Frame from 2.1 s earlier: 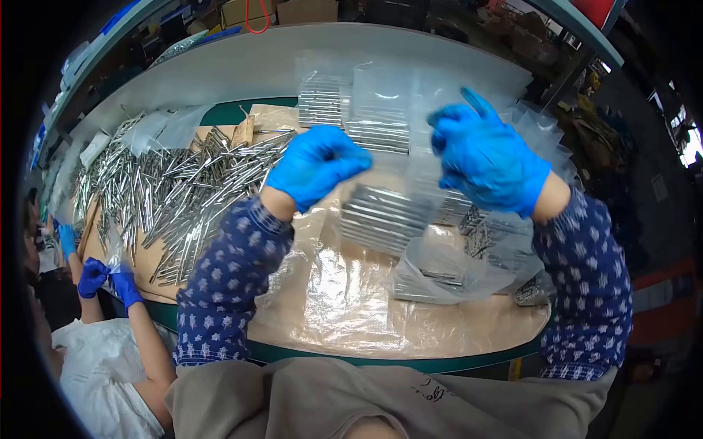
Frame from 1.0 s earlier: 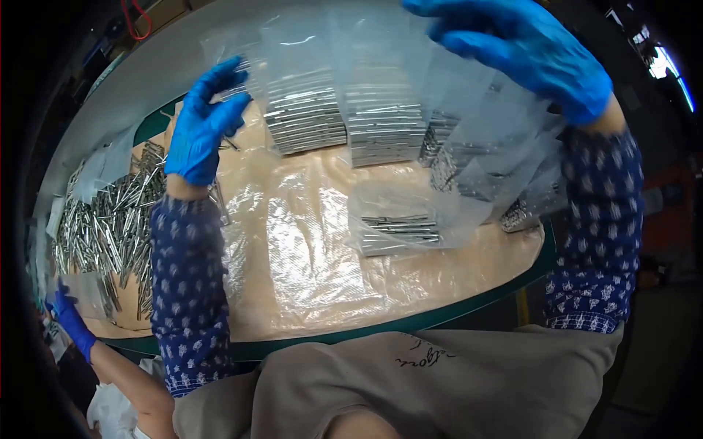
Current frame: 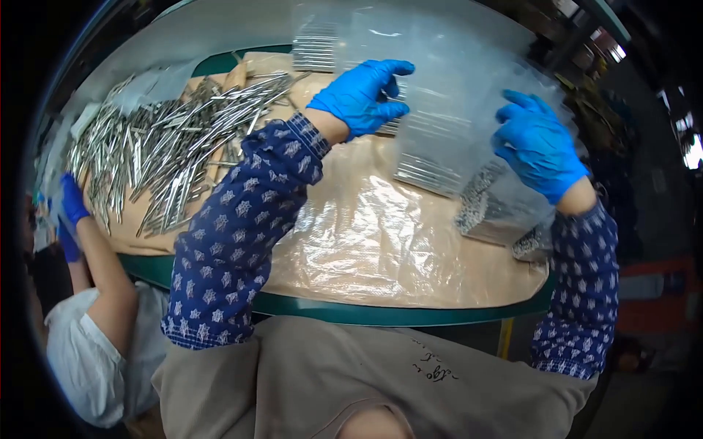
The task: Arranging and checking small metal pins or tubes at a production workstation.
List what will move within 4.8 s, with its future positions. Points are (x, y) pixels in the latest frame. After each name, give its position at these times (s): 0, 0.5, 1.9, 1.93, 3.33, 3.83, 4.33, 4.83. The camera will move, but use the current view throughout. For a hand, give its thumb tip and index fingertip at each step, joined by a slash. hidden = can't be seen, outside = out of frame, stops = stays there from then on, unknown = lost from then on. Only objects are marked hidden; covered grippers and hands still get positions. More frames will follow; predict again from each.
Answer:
bunch of shiny metal pins: hidden hidden hidden hidden (235, 172) (218, 170) (225, 184) (232, 184)
left hand: (406, 111)/(412, 80) (330, 237)/(342, 215) (305, 221)/(311, 206) (304, 219)/(310, 204) (255, 164)/(255, 146) (212, 150)/(227, 158) (216, 155)/(235, 144) (227, 155)/(246, 148)
right hand: (507, 148)/(504, 138) (313, 145)/(298, 119) (280, 168)/(269, 133) (282, 159)/(273, 127) (262, 94)/(263, 91) (284, 107)/(290, 105) (303, 137)/(312, 133) (302, 116)/(298, 121)

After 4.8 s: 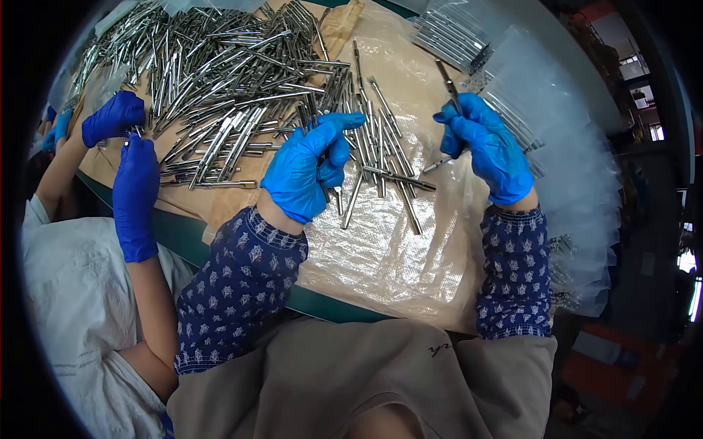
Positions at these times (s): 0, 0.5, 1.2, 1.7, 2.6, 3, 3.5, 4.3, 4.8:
bunch of shiny metal pins: (323, 159) (321, 156) (326, 158) (414, 242) (303, 172) (302, 165) (308, 170) (289, 151) (286, 144)
bunch of shiny metal pins: (450, 90) (422, 172) (376, 156) (379, 158) (383, 161) (397, 112) (435, 112) (361, 158) (358, 178)
left hand: (333, 120)/(355, 117) (330, 118)/(353, 117) (339, 128)/(357, 126) (409, 247)/(453, 239) (320, 128)/(338, 122) (314, 120)/(334, 109) (311, 118)/(335, 131) (271, 102)/(301, 110) (274, 96)/(300, 105)
right hand: (448, 118)/(435, 117) (429, 207)/(433, 198) (395, 176)/(411, 165) (413, 259)/(413, 271) (383, 169)/(399, 164) (400, 140)/(405, 139) (426, 141)/(417, 142) (368, 171)/(385, 167) (370, 196)/(385, 188)

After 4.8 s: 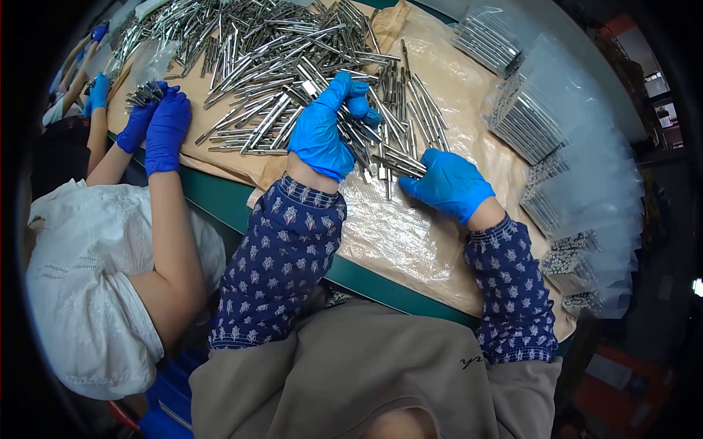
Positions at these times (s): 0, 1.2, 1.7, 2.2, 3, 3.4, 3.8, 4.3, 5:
bunch of shiny metal pins: (343, 119) (298, 111) (309, 111) (337, 100) (448, 253) (426, 173) (444, 217) (451, 209) (452, 208)
bunch of shiny metal pins: (402, 164) (379, 153) (388, 190) (401, 169) hidden hidden hidden hidden hidden
left hand: (336, 74)/(359, 86) (282, 63)/(306, 68) (298, 65)/(320, 75) (380, 100)/(390, 94) (439, 227)/(468, 214) (440, 206)/(446, 180) (430, 241)/(454, 204) (470, 226)/(494, 185) (475, 220)/(496, 199)
right hand: (413, 180)/(427, 176) (393, 169)/(410, 155) (406, 203)/(414, 188) (422, 186)/(429, 177) (452, 238)/(441, 259) (434, 204)/(449, 149) (414, 235)/(408, 196) (424, 211)/(426, 176) (421, 219)/(428, 184)

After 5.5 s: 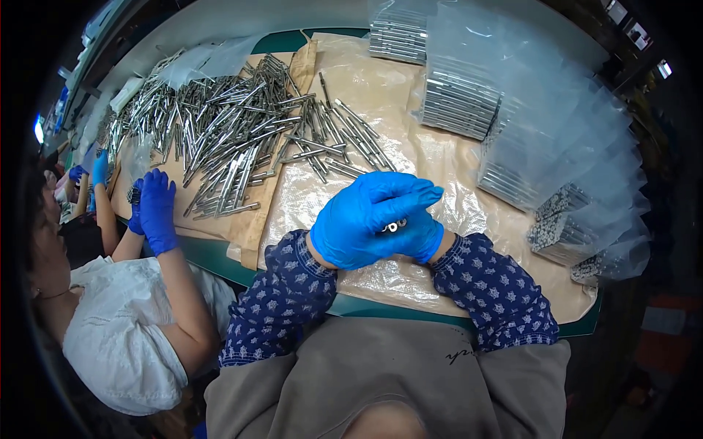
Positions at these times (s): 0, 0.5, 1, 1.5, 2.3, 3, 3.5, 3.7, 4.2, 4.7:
bunch of shiny metal pins: (393, 226) (396, 216) (385, 204) (376, 191) (393, 207) (395, 217) (379, 200) (385, 217) (390, 210) (396, 225)
left hand: (417, 232)/(434, 196) (416, 216)/(428, 179) (403, 205)/(417, 188) (409, 209)/(386, 124) (417, 232)/(426, 196) (411, 220)/(426, 202) (404, 199)/(419, 183) (416, 221)/(434, 201) (416, 232)/(418, 200) (421, 236)/(431, 213)

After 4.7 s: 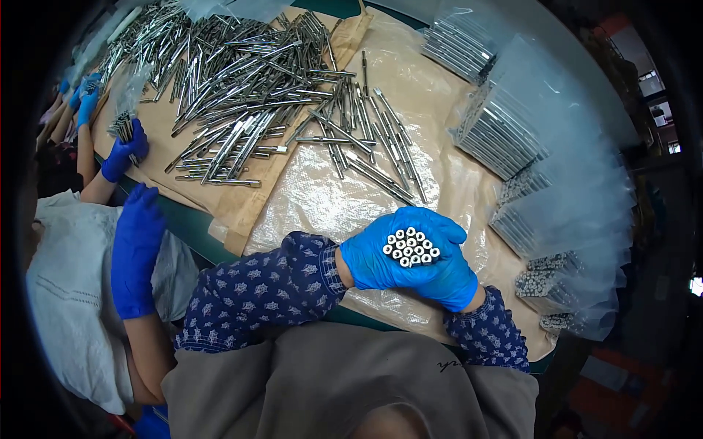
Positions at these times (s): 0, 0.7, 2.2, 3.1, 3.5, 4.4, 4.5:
bunch of shiny metal pins: (411, 247) (413, 241) (410, 238) (420, 288) (420, 303) (418, 267) (419, 263)
left hand: (441, 271)/(454, 248) (439, 268)/(443, 233) (435, 262)/(442, 226) (413, 271)/(460, 242) (405, 279)/(431, 268) (409, 277)/(437, 249) (408, 275)/(436, 250)
right hand: (389, 273)/(394, 227) (384, 276)/(388, 225) (381, 273)/(376, 228) (400, 285)/(391, 269) (420, 290)/(404, 295) (389, 270)/(401, 232) (389, 272)/(400, 234)

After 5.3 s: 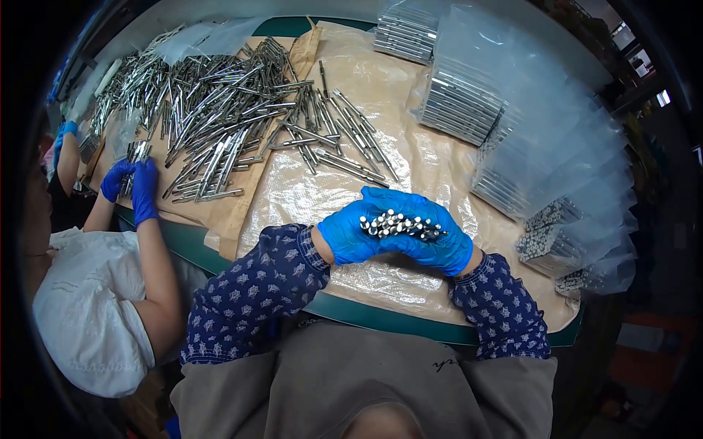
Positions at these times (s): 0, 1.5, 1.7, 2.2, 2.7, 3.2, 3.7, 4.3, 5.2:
bunch of shiny metal pins: (400, 226) (351, 195) (352, 197) (358, 197) (350, 194) (344, 201) (343, 201) (331, 203) hidden
left hand: (406, 246)/(421, 224) (343, 166)/(374, 155) (347, 171)/(374, 162) (346, 178)/(385, 170) (349, 207)/(381, 170) (284, 165)/(371, 162) (282, 164)/(371, 163) (267, 172)/(365, 156) unknown
right hand: (381, 244)/(368, 207) (423, 188)/(404, 168) (426, 185)/(408, 164) (430, 180)/(408, 159) (455, 165)/(405, 159) (467, 164)/(411, 156) (468, 164)/(412, 155) (468, 162)/(409, 154) (489, 167)/(415, 152)

